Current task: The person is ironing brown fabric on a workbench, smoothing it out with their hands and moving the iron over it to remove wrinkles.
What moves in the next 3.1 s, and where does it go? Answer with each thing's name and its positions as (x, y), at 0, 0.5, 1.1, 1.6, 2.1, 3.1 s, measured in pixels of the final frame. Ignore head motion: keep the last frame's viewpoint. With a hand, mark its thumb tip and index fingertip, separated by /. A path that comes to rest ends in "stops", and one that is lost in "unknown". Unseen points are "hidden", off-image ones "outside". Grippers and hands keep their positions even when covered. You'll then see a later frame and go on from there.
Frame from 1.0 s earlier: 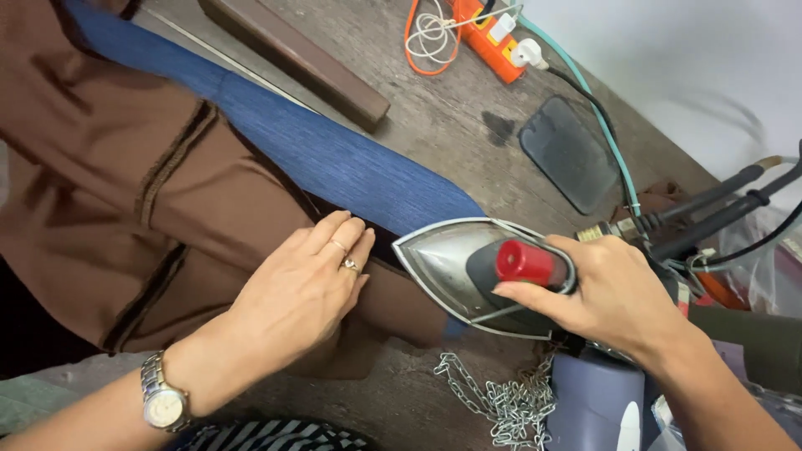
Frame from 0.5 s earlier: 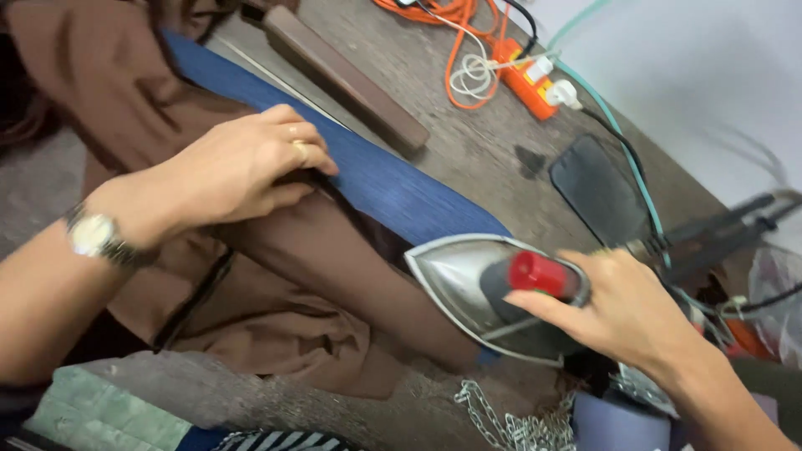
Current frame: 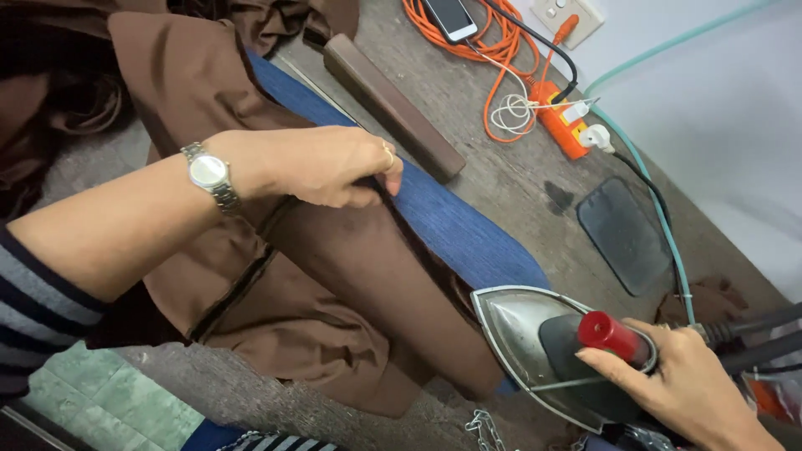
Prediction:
steam iron with red knob: (566, 353) (566, 348) (558, 343) (520, 320) (551, 333) (595, 264)
brown fabric garment with dark seams: (286, 238) (286, 238) (279, 243) (273, 256) (283, 246) (269, 277)
left hand: (371, 201)/(389, 193) (374, 209)/(391, 200) (377, 211)/(353, 207) (373, 242)/(366, 208) (369, 210)/(362, 208) (365, 240)/(350, 235)
right hand: (583, 353)/(601, 349) (583, 350)/(607, 357) (576, 340)/(610, 359) (529, 306)/(570, 332) (564, 322)/(596, 345) (606, 210)/(653, 262)

